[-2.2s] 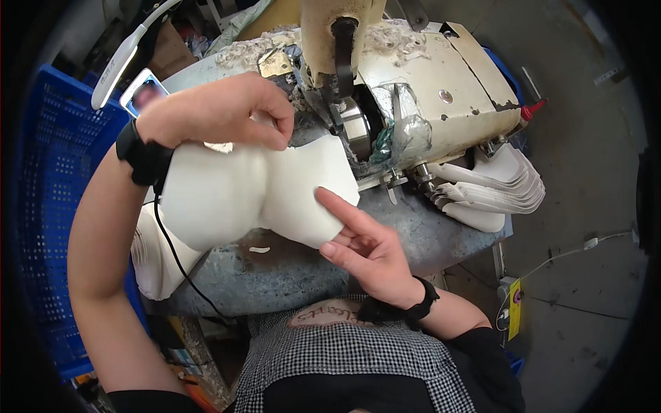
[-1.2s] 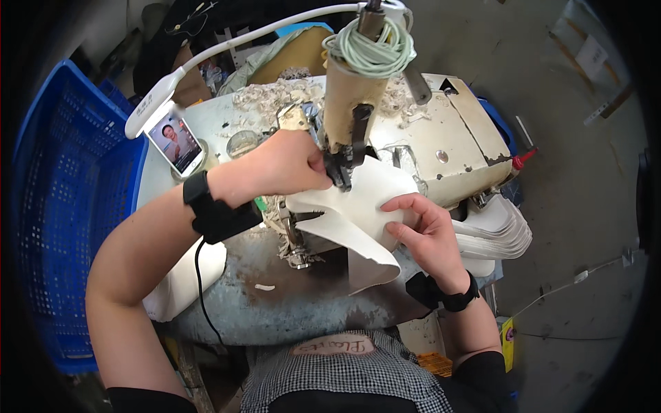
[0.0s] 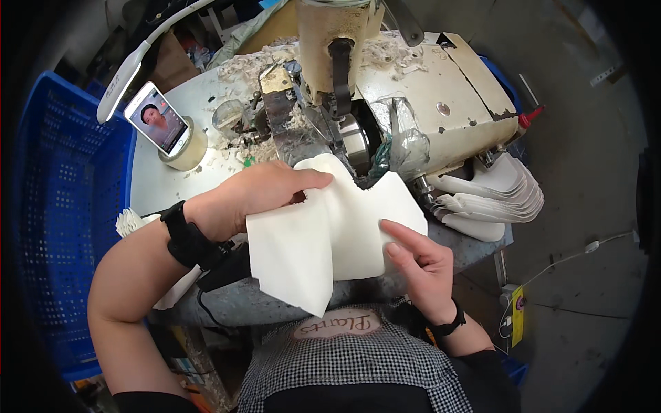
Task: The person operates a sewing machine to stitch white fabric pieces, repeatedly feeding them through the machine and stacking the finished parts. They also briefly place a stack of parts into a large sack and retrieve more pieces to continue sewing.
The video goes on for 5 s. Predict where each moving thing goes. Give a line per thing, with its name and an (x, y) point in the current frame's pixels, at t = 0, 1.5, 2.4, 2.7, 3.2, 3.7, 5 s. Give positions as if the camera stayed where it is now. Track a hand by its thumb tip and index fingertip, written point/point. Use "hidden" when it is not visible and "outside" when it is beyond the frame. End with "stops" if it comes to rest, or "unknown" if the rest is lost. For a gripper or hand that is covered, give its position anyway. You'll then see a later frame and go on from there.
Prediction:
white fabric shoe piece: (330, 229) (284, 193) (338, 190) (356, 167) (418, 124) (362, 240) (546, 239)
left hand: (329, 176)/(314, 207) (288, 133)/(283, 124) (321, 138)/(317, 129) (319, 135)/(311, 132) (333, 194)/(314, 200) (307, 185)/(290, 197) (139, 248)/(123, 220)
right hand: (390, 250)/(385, 224) (271, 335)/(268, 226) (348, 264)/(367, 215) (395, 221)/(385, 187) (460, 170)/(452, 150) (406, 298)/(414, 277) (545, 261)/(547, 251)

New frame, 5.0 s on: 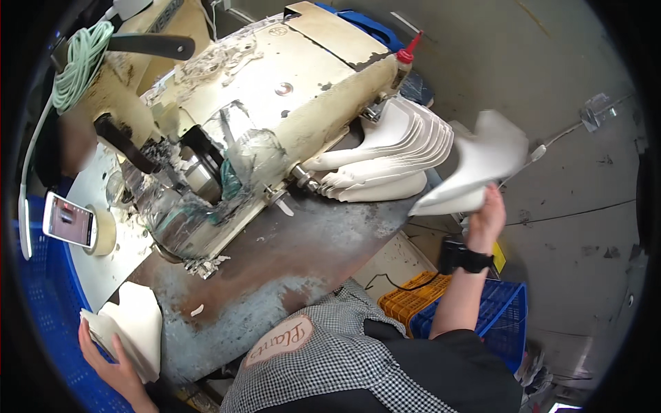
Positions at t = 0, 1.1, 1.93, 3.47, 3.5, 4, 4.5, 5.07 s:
stack of white fabric shoe pieces: (384, 153) (384, 153) (384, 153) (365, 257) (353, 265) (313, 274) (312, 301) (293, 317)
left hand: (105, 340)/(83, 323) (145, 361)/(135, 352) (261, 319)/(240, 275) (389, 295)/(392, 273) (388, 303)/(388, 287) outside/(354, 411) (248, 292)/(253, 282) (235, 308)/(244, 298)
right hand: (489, 188)/(488, 177) (208, 144)/(216, 135) (474, 166)/(481, 154) (398, 261)/(384, 263) (393, 266)/(378, 272) (366, 266)/(322, 250) (356, 268)/(313, 268) (329, 285)/(296, 278)

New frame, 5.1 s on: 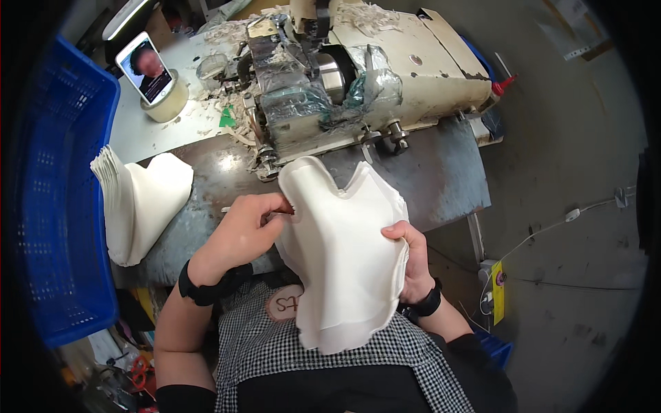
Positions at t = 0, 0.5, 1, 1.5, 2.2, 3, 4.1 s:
stack of white fabric shoe pieces: (341, 248) (336, 249) (336, 230) (218, 223) (180, 237) (216, 256) (189, 262)
left hand: (278, 221)/(290, 216) (269, 208)/(274, 170) (300, 279)/(267, 188) (236, 279)/(219, 226) (148, 309)/(157, 253) (180, 241)/(208, 234) (184, 257)/(227, 254)
right hand: (388, 231)/(353, 217) (373, 242)/(346, 222) (359, 245)/(349, 193) (269, 354)/(219, 251) (235, 305)/(181, 274) (249, 169)/(240, 159) (216, 175)/(218, 185)

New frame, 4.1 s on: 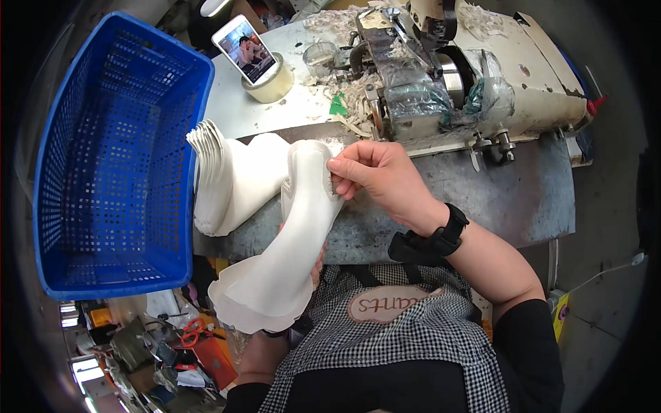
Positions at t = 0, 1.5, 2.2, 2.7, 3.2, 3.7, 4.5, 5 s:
stack of white fabric shoe pieces: (289, 243) (277, 247) (308, 222) (309, 228) (313, 228) (340, 219) (332, 229) (347, 214)
thin pale tying band: hidden hidden hidden outside outside hidden hidden (437, 129)
left hand: (279, 235)/(325, 239) (292, 237)/(330, 243) (246, 208)/(277, 192) (253, 215)/(271, 191) (252, 221)/(277, 194) (274, 212)/(300, 177) (268, 209)/(305, 185) (320, 198)/(325, 171)
right hand: (332, 162)/(333, 172) (342, 197)/(336, 199) outside unknown

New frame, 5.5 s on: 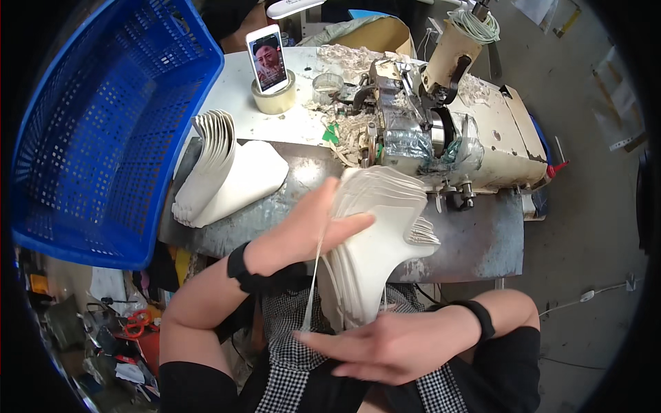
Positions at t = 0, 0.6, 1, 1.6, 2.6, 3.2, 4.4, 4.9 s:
stack of white fabric shoe pieces: (372, 235) (347, 261) (320, 249) (277, 163) (227, 277) outside (216, 400) outside
thin pale tying band: (315, 274) (345, 282) (362, 232) (277, 186) (254, 299) hidden (216, 389) outside
large green woven sack: hidden hidden hidden hidden outside outside (279, 388) outside
left hand: (365, 223)/(348, 192) (338, 287)/(345, 237) (292, 249)/(303, 220) (281, 281)/(263, 243) (228, 364)/(153, 309) outside (312, 376)/(307, 373) (342, 396)/(334, 387)
right hand: (347, 371)/(309, 343) (398, 266)/(386, 240) (361, 209)/(351, 193) (245, 227)/(246, 214) (273, 322)/(255, 310) (282, 354)/(261, 337) (211, 393)/(205, 367) outside/(212, 399)

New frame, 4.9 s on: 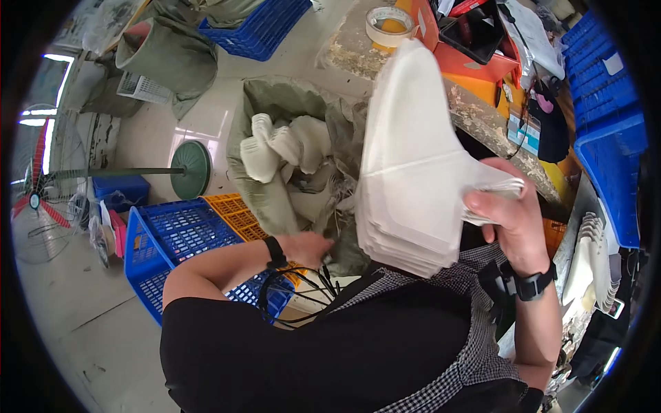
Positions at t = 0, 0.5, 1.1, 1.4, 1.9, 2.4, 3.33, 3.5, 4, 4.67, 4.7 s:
stack of white fabric shoe pieces: (415, 176) (296, 180) (296, 180) (296, 180) (296, 180) (296, 180) hidden hidden hidden hidden hidden
large green woven sack: (305, 176) (315, 182) (321, 177) (324, 171) (348, 175) (359, 179) (367, 174) (367, 176) (403, 175) (420, 202) (431, 202)
left hand: (318, 261)/(328, 250) (313, 309)/(317, 305) (332, 204)/(318, 190) (372, 198)/(367, 201) (396, 276)/(412, 266) (361, 134)/(366, 133) (343, 123)/(345, 143) (286, 102)/(305, 108) (212, 20)/(202, 13) (208, 9)/(210, 16) outside/(215, 5)
right hand: (471, 194)/(471, 175) (343, 255)/(319, 232) (382, 238)/(394, 236) (436, 245)/(443, 245) (409, 231)/(429, 234) (441, 248)/(449, 251) (470, 219)/(485, 217) (469, 220)/(485, 216) (498, 223)/(505, 216) (517, 231)/(522, 234) (520, 231)/(524, 233)

